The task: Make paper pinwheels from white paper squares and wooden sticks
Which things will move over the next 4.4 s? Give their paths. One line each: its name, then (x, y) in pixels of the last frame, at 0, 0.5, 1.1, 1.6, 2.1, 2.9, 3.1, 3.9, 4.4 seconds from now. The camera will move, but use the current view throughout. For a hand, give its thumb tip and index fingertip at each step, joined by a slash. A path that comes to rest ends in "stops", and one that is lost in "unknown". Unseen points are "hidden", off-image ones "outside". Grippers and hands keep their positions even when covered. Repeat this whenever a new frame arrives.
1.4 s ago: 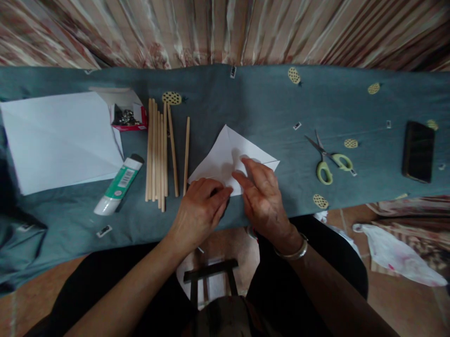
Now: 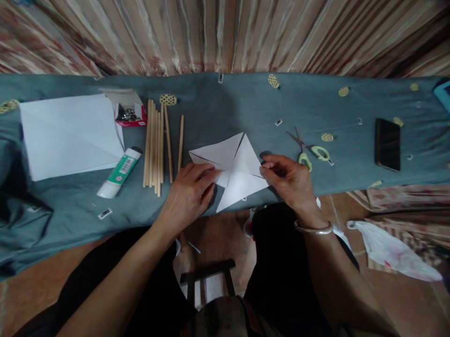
left hand: (212, 184)/(221, 174) (235, 209)/(238, 199) (223, 206)/(229, 201) (216, 206)/(223, 200) (225, 208)/(235, 198) (224, 205)/(230, 195) stops
right hand: (262, 169)/(262, 159) (265, 182)/(262, 176) (266, 191)/(255, 181) (246, 198)/(240, 196) (238, 187)/(235, 180) (234, 184)/(233, 180) (233, 184)/(233, 179) (232, 185)/(228, 182) (232, 184)/(226, 180)

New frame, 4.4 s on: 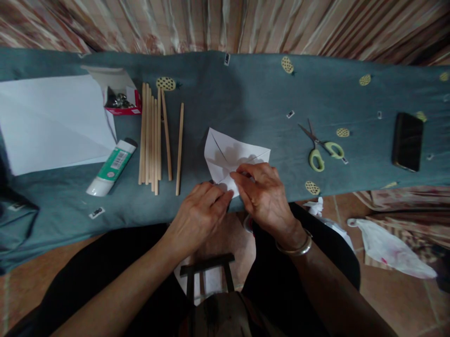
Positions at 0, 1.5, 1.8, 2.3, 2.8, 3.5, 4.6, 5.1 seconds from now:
white paper pinwheel: (233, 166) (233, 163) (232, 165) (235, 168) (242, 169) (241, 174) (246, 178) (246, 177)
left hand: (227, 203)/(235, 195) (227, 201)/(233, 195) (225, 202)/(231, 194) (226, 203)/(232, 196) (222, 200)/(229, 194) (212, 186)/(224, 178) (237, 209)/(242, 204) (236, 208)/(239, 203)
right hand: (237, 183)/(230, 178) (240, 183)/(229, 174) (239, 184)/(225, 176) (256, 151)/(254, 134) (267, 156)/(262, 144) (271, 178)/(268, 176) (269, 194)/(259, 185) (268, 199)/(253, 195)

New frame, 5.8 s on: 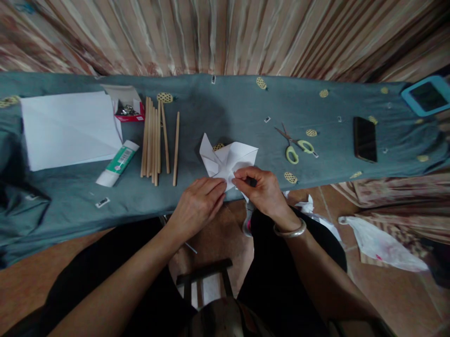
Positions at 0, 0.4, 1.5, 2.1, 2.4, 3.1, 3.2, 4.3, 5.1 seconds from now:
right hand: (234, 180)/(233, 180) (233, 177)/(231, 179) (231, 175)/(231, 179) (230, 174)/(230, 178) (229, 176)/(230, 176) (230, 176)/(223, 172) stops

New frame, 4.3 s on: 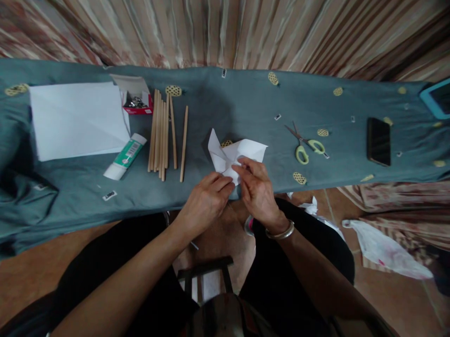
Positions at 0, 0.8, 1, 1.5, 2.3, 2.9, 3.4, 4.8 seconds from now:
left hand: (230, 192)/(233, 189) (231, 193)/(232, 190) (231, 193)/(234, 189) (231, 192)/(234, 190) (217, 172)/(225, 167) (234, 193)/(235, 191) (232, 190)/(232, 189) (234, 196)/(237, 184)
right hand: (242, 178)/(227, 167) (240, 180)/(228, 168) (238, 181)/(228, 168) (252, 152)/(247, 133) (257, 167)/(256, 160) (259, 171)/(257, 159) (259, 179)/(251, 171) (239, 173)/(240, 174)

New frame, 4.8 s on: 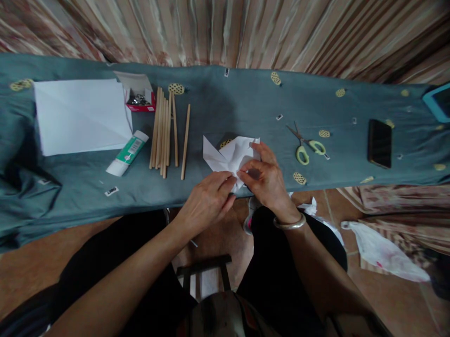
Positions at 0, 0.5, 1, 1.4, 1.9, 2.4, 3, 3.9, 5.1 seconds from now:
left hand: (233, 195)/(237, 183) (231, 192)/(238, 175) (231, 192)/(237, 180) (231, 192)/(236, 180) (231, 191)/(235, 185) (231, 191)/(235, 187) (231, 192)/(237, 178) (232, 193)/(240, 174) (233, 192)/(239, 173)
right hand: (239, 172)/(240, 173) (244, 177)/(240, 174) (243, 178)/(241, 179) (253, 174)/(241, 174) (257, 184)/(248, 176) (244, 172)/(244, 173) (235, 169)/(241, 173) stops

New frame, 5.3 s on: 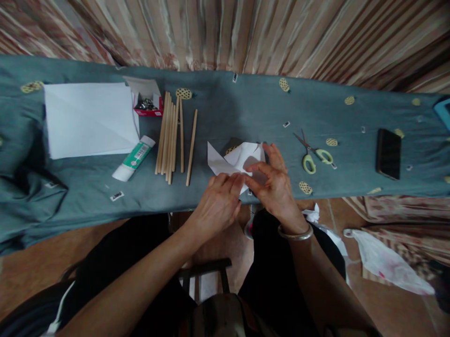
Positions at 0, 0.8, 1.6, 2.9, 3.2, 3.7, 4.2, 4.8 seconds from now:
left hand: (238, 200)/(246, 179) (238, 199)/(246, 179) (239, 197)/(244, 179) (239, 196)/(244, 181) (239, 196)/(244, 182) (238, 197)/(244, 181) (212, 187)/(210, 168) (223, 177)/(195, 145)
right hand: (244, 175)/(246, 172) (265, 160)/(258, 156) (249, 177)/(243, 168) (243, 171)/(243, 172) (242, 169)/(243, 172) (243, 166)/(243, 169) stops

